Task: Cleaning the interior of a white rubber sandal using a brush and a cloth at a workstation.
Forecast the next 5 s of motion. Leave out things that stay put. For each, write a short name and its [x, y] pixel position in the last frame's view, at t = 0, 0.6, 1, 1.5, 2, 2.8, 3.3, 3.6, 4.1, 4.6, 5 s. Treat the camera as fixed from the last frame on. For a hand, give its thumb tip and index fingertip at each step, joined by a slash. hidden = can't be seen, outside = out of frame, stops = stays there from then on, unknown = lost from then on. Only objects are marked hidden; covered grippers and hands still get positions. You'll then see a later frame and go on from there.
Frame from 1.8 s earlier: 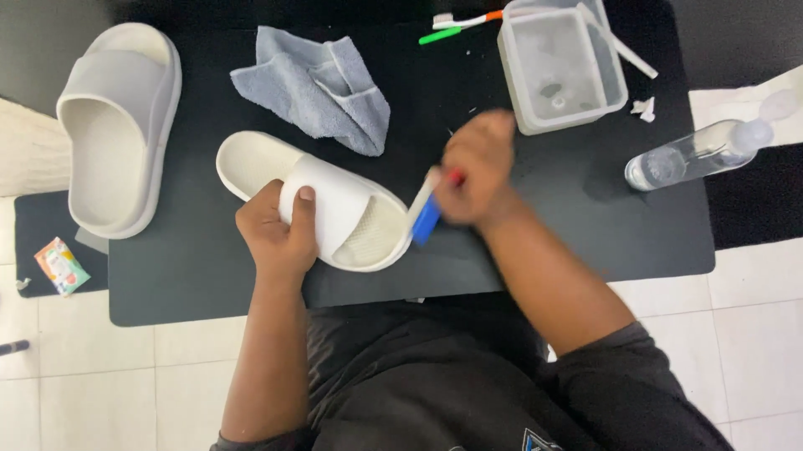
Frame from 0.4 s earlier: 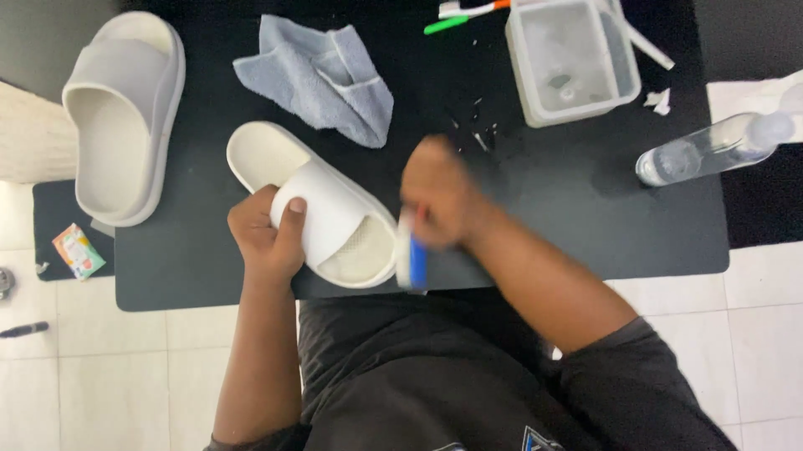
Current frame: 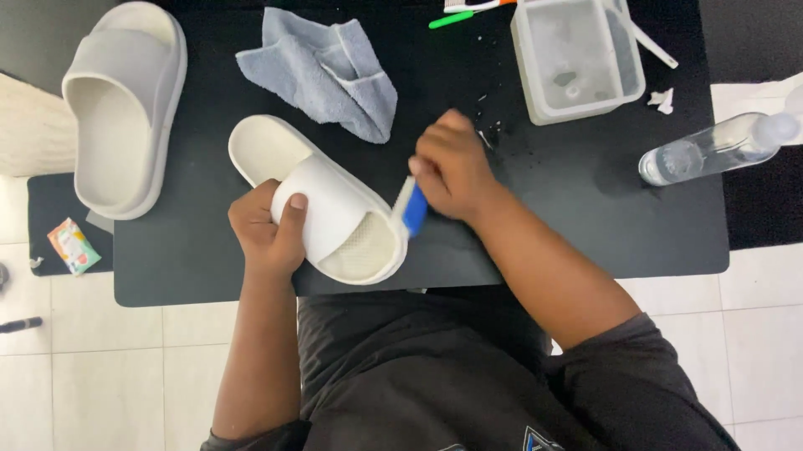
white rubber sandal: [319, 200] [322, 190] [321, 183] [315, 180] [316, 182] [314, 185] stops
blue and red scrub brush: [423, 180] [454, 180] [446, 196] [436, 197] [428, 207] [438, 192] [415, 223] [415, 224] [449, 167] [412, 239] [434, 201]
left hand: [291, 190]/[290, 229] [301, 173]/[305, 212] [300, 160]/[309, 200] [297, 159]/[308, 196] [295, 161]/[305, 197] [293, 171]/[302, 209] [291, 172]/[296, 213] stops
right hand: [413, 174]/[428, 184] [439, 162]/[469, 168] [430, 178]/[454, 179] [418, 185]/[447, 189] [411, 200]/[444, 190] [424, 172]/[442, 177] [403, 211]/[425, 211] [401, 212]/[422, 212] [433, 154]/[457, 155] [390, 242]/[408, 220] [420, 188]/[446, 190]

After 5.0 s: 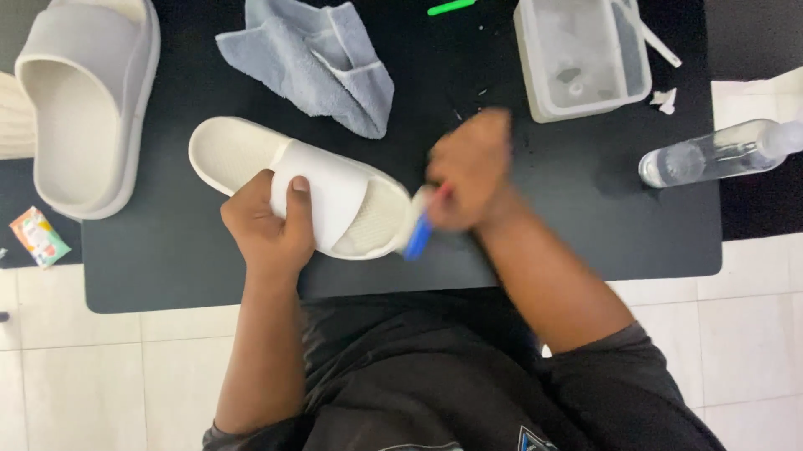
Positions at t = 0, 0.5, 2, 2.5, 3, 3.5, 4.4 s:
white rubber sandal: [306, 188] [307, 190] [304, 185] [292, 192] [287, 198] [285, 200] [274, 190]
blue and red scrub brush: [437, 204] [423, 228] [446, 207] [498, 128] [494, 140] [484, 141] [484, 141]
light blue-grey cloth: [315, 60] [315, 60] [315, 60] [315, 60] [315, 60] [315, 60] [359, 211]
left hand: [289, 172]/[291, 217] [285, 174]/[289, 218] [290, 171]/[291, 210] [272, 180]/[282, 214] [272, 186]/[283, 216] [276, 189]/[285, 219] [284, 182]/[287, 212]
right hand: [422, 190]/[448, 192] [454, 150]/[474, 147] [438, 200]/[454, 193] [505, 141]/[509, 131] [500, 153]/[498, 153] [384, 116]/[383, 86] [392, 299]/[387, 263]

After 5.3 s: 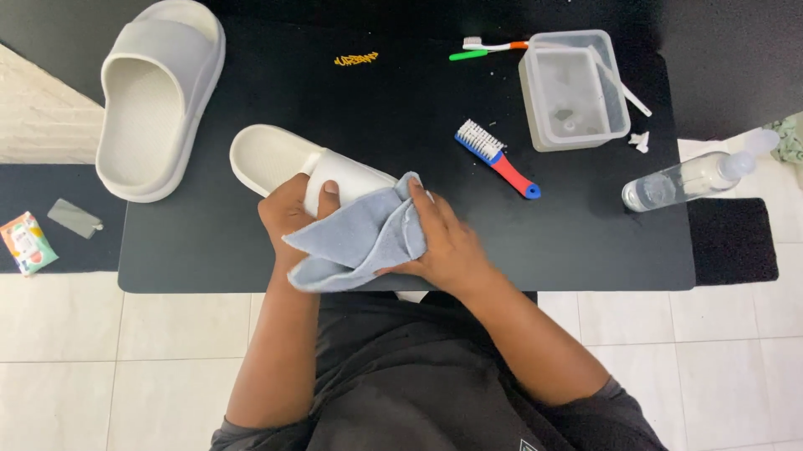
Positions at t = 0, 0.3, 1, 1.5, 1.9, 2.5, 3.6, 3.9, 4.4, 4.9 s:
white rubber sandal: [326, 182] [331, 188] [337, 198] [348, 205] [363, 209] [380, 220] [372, 204] [361, 211] [356, 194] [357, 185]
blue and red scrub brush: [498, 160] [498, 160] [498, 160] [498, 160] [498, 160] [499, 159] [501, 164] [501, 166] [503, 164] [497, 190]
light blue-grey cloth: [361, 236] [367, 258] [408, 237] [400, 199] [419, 103] [425, 94] stops
left hand: [326, 183]/[322, 217] [324, 181]/[310, 226] [331, 190]/[322, 223] [341, 198]/[329, 228] [366, 211]/[337, 231] [398, 240]/[375, 245] [370, 264]/[380, 235] [332, 249]/[357, 232] [351, 208]/[325, 140] [351, 180]/[339, 137]
right hand: [381, 270]/[417, 178] [406, 266]/[408, 200] [432, 230]/[422, 214] [400, 196]/[410, 167] [423, 113]/[461, 63] [491, 162]/[510, 130] [507, 177]/[509, 150] [509, 176]/[511, 150] [516, 174]/[510, 157] [506, 192]/[499, 179]

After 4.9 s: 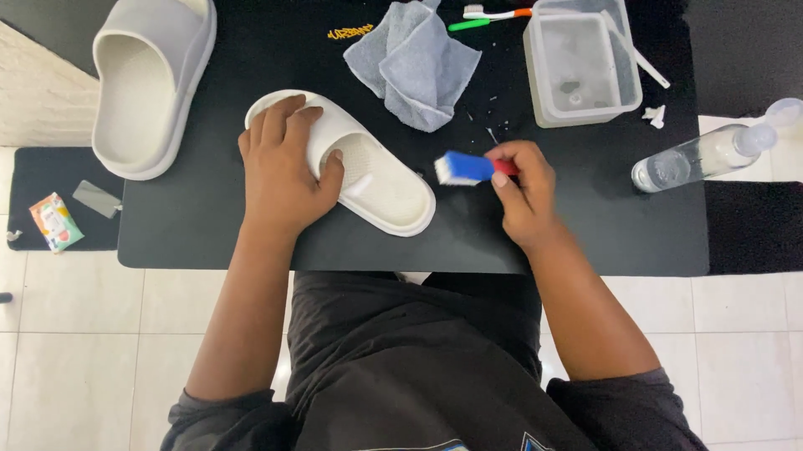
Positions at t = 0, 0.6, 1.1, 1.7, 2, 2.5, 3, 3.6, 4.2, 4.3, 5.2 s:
blue and red scrub brush: [492, 168] [454, 210] [464, 199] [462, 203] [458, 207] [459, 198] [467, 191] [449, 201] [444, 209] [456, 189] [450, 195]
left hand: [335, 157]/[321, 111] [338, 157]/[325, 109] [341, 166]/[325, 112] [331, 168]/[326, 113] [329, 168]/[328, 112] [328, 168]/[331, 111] [319, 163]/[334, 110] [326, 164]/[340, 112] stops
right hand: [497, 169]/[491, 155] [422, 240]/[452, 208] [436, 228]/[471, 196] [435, 231]/[468, 202] [426, 236]/[459, 206] [428, 233]/[462, 199] [441, 223]/[471, 185] [431, 236]/[458, 192] [427, 246]/[454, 202] [436, 225]/[469, 182] [434, 234]/[463, 189]

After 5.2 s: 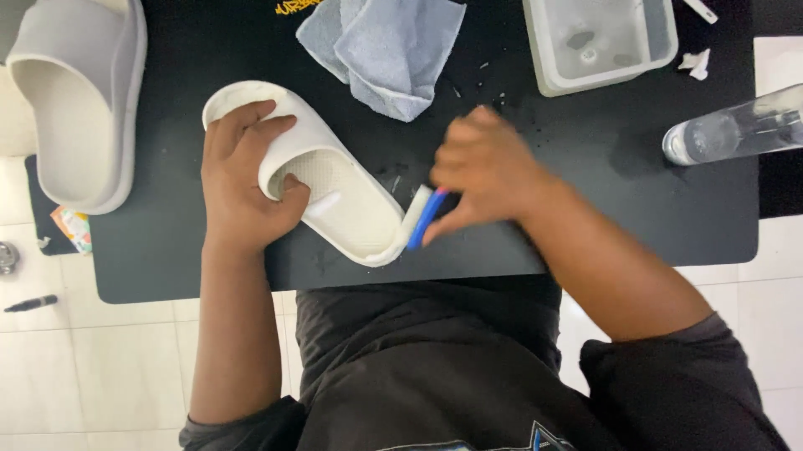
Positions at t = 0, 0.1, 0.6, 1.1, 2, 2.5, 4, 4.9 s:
white rubber sandal: [306, 173] [306, 171] [304, 172] [303, 170] [307, 163] [304, 156] stops
blue and red scrub brush: [440, 192] [439, 192] [429, 217] [437, 203] [462, 188] [430, 219] [473, 165] [428, 207]
left hand: [288, 179]/[294, 121] [291, 178]/[293, 121] [292, 177]/[290, 121] [293, 180]/[289, 121] [300, 182]/[286, 122] [303, 176]/[277, 117] stops
right hand: [420, 247]/[452, 188] [416, 249]/[451, 190] [409, 271]/[438, 214] [410, 265]/[453, 203] [425, 239]/[483, 186] [393, 264]/[440, 213] [432, 215]/[489, 165] [407, 250]/[444, 195]

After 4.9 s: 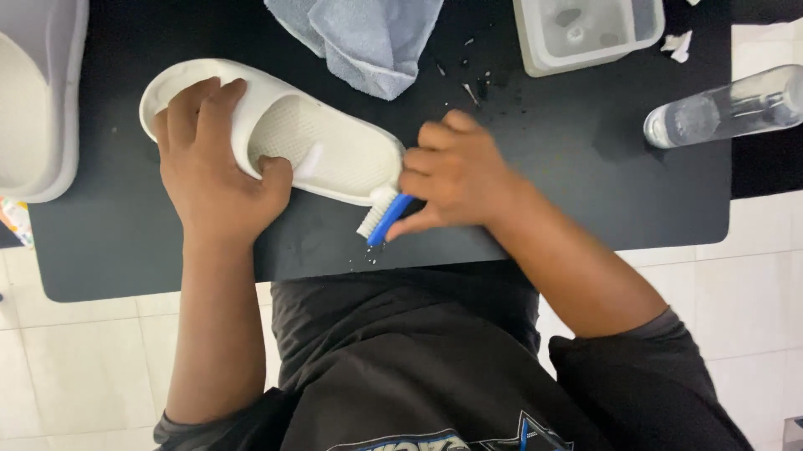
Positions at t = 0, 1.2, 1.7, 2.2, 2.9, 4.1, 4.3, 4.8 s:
blue and red scrub brush: [412, 192] [434, 158] [428, 168] [410, 184] [396, 207] [462, 142] [428, 182] [453, 148]
left hand: [270, 159]/[240, 89] [261, 156]/[240, 84] [253, 160]/[242, 84] [253, 159]/[242, 85] [255, 159]/[241, 86] [267, 159]/[234, 92] stops
right hand: [389, 237]/[428, 179] [404, 222]/[443, 156] [404, 231]/[438, 165] [390, 251]/[422, 181] [380, 272]/[409, 200] [412, 198]/[481, 146] [391, 236]/[435, 181] [408, 202]/[467, 151]

